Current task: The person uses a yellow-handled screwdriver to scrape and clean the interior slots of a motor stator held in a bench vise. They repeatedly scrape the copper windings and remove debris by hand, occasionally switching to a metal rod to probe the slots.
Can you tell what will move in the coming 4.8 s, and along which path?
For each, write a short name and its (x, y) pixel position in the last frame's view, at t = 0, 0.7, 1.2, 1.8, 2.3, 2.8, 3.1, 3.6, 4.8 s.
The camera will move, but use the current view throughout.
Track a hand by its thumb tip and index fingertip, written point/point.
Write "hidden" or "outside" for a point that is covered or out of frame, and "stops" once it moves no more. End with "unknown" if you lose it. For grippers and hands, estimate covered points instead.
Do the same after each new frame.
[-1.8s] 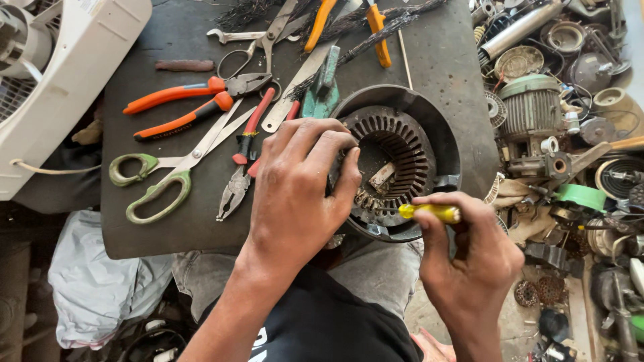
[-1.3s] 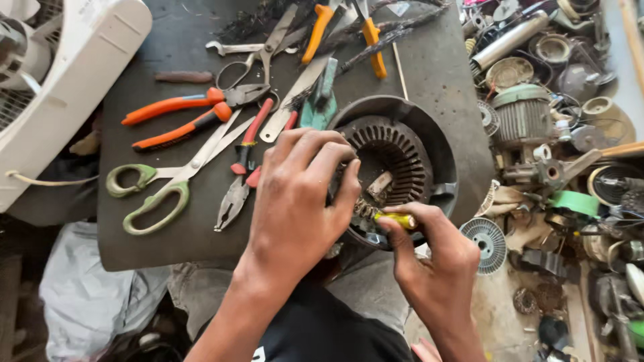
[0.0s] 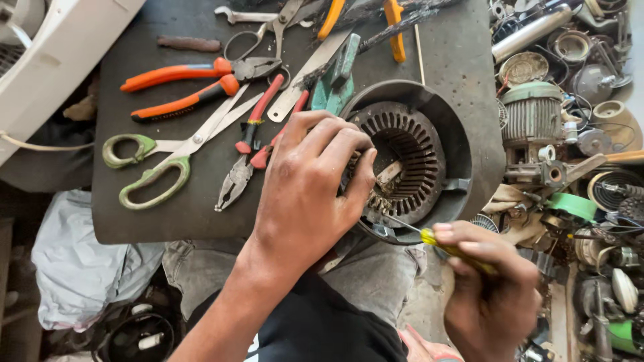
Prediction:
yellow-handled screwdriver: (435, 238) (422, 224) (401, 221) (401, 204) (408, 203) (434, 231) (423, 226) (413, 198) (407, 198)
left hand: (370, 156)/(367, 145) (371, 160)/(368, 149) (372, 164)/(368, 155) (368, 164)/(365, 152) (371, 163)/(368, 150) (370, 168)/(369, 156) (370, 168)/(367, 156) (372, 167)/(368, 153) (371, 168)/(367, 159)
right hand: (458, 249)/(479, 246) (441, 235)/(442, 227) (431, 223)/(421, 203) (409, 211)/(413, 191) (421, 201)/(435, 185) (445, 229)/(469, 218) (422, 222)/(446, 204) (406, 187)/(431, 165) (402, 190)/(422, 187)

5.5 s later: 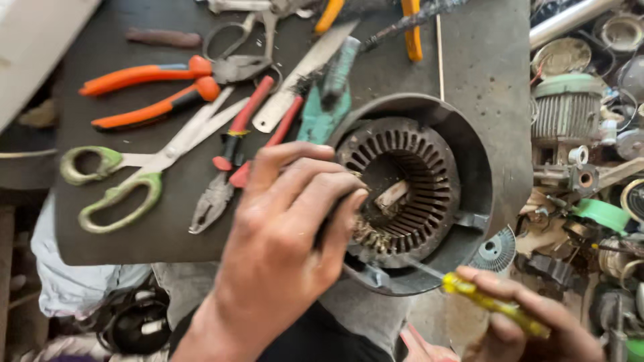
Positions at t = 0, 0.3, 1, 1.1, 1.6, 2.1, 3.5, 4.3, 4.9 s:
yellow-handled screwdriver: (467, 290) (445, 285) (438, 290) (432, 283) (432, 286) (421, 285) (439, 278) (430, 277) (429, 285)
left hand: (356, 196)/(357, 182) (350, 197)/(351, 183) (353, 197)/(353, 186) (352, 198)/(352, 185) (349, 202)/(349, 189) (346, 204)/(346, 193) (348, 199)/(348, 187) (352, 197)/(351, 183) (354, 197)/(353, 183)
right hand: (504, 321)/(496, 286) (481, 299)/(497, 276) (463, 293)/(489, 280) (443, 297)/(469, 284) (445, 297)/(473, 285) (427, 288)/(457, 271) (460, 285)/(485, 269) (431, 274)/(469, 262) (433, 284)/(468, 281)

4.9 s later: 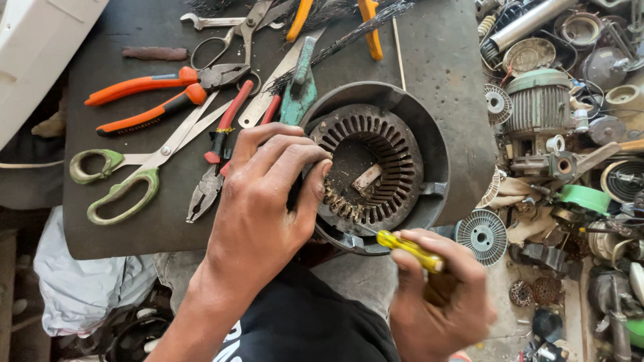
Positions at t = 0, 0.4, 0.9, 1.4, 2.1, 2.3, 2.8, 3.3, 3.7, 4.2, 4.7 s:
yellow-handled screwdriver: (399, 244) (397, 248) (386, 265) (367, 245) (411, 234) (404, 232) (362, 212) (340, 227) (386, 234) (383, 221) (362, 198)
left hand: (324, 168)/(322, 156) (324, 162)/(322, 152) (325, 164)/(323, 153) (320, 156)/(320, 148) (308, 158)/(306, 147) (308, 164)/(306, 150) stops
right hand: (402, 244)/(430, 237) (405, 261)/(429, 250) (369, 279)/(408, 271) (359, 249)/(384, 244) (427, 255)/(464, 236) (423, 236)/(451, 220) (378, 208)/(374, 173) (354, 229)/(348, 211) (411, 237)/(425, 225) (402, 219)/(414, 196) (364, 192)/(352, 154)

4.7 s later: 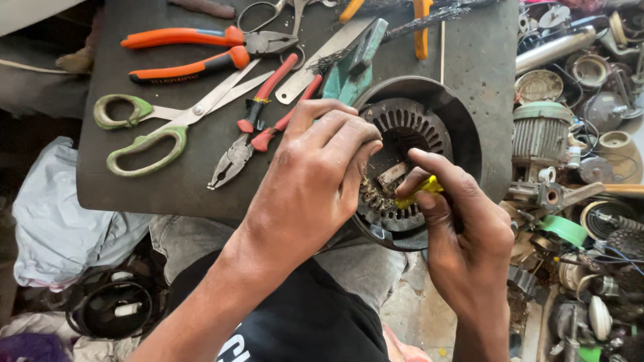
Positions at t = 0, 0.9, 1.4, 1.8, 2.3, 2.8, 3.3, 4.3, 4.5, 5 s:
yellow-handled screwdriver: (417, 193) (455, 252) (453, 235) (461, 236) (477, 253) (466, 232) (454, 239) (439, 213) (420, 228) (408, 230)
left hand: (369, 149)/(374, 135) (376, 150)/(376, 138) (384, 158)/(385, 147) (398, 199)/(415, 182) (375, 213)/(409, 209) (374, 201)/(405, 198) (386, 202)/(424, 182) (397, 179)/(431, 160) (400, 184)/(423, 170) (373, 181)/(394, 171)
right hand: (417, 188)/(416, 149) (460, 244)/(478, 226) (468, 242)/(496, 230) (472, 242)/(499, 227) (490, 259)/(518, 252) (475, 238)/(498, 227) (455, 238)/(482, 232) (436, 210)/(462, 200) (429, 223)/(446, 219) (414, 233)/(430, 231)

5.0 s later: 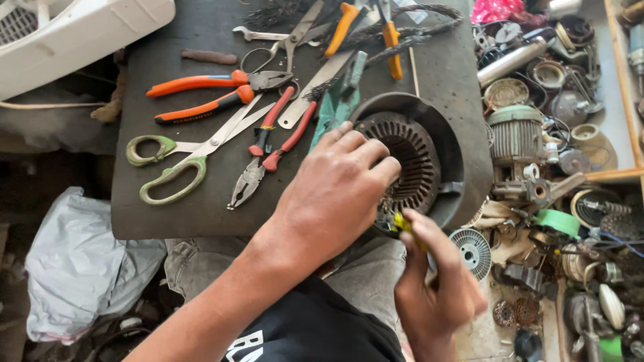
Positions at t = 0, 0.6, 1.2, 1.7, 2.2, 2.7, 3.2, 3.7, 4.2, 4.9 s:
yellow-handled screwdriver: (404, 223) (529, 276) (461, 218) (453, 205) (450, 205) (438, 208) (424, 207) (414, 217) (404, 228) (405, 199)
left hand: (370, 186)/(385, 175) (381, 202)/(396, 184) (384, 227)/(400, 194) (398, 223)/(397, 194) (396, 222)/(396, 196) (398, 206)/(413, 176) (390, 184)/(400, 162) (389, 183)/(401, 160) (391, 186)/(399, 171) (385, 174)/(412, 141)
right hand: (410, 226)/(421, 220) (480, 257)/(492, 235) (466, 225)/(492, 209) (461, 213)/(484, 197) (455, 206)/(476, 190) (446, 212)/(468, 203) (427, 212)/(446, 202) (423, 219)/(433, 213) (414, 216)/(423, 209) (413, 198)/(423, 187)

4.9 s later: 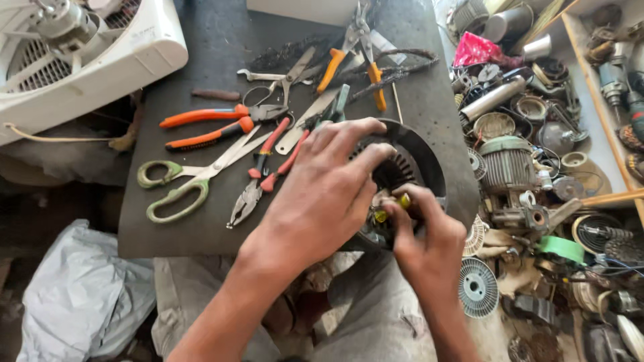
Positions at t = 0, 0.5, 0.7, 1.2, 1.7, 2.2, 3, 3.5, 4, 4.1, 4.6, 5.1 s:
yellow-handled screwdriver: (386, 210) (503, 224) (428, 225) (388, 230) (387, 228) (396, 216) (409, 209) (388, 211) (459, 220) (433, 219) (400, 197) (388, 205)
left hand: (362, 182)/(384, 151) (352, 184)/(371, 166) (351, 182)/(367, 166) (350, 180)/(368, 160) (346, 173)/(360, 160) (354, 175)/(365, 159) (350, 176)/(363, 155) (349, 171)/(360, 149) (351, 171)/(361, 152) (350, 170)/(360, 152) (349, 176)/(359, 158) (350, 167)/(361, 147)
right hand: (394, 209)/(402, 198) (516, 225)/(525, 224) (437, 218)/(453, 210) (385, 228)/(400, 222) (387, 226)/(400, 222) (393, 209)/(401, 194) (411, 202)/(424, 179) (390, 205)/(400, 186) (453, 198)/(472, 178) (449, 199)/(470, 177) (404, 184)/(411, 153) (388, 202)/(395, 176)

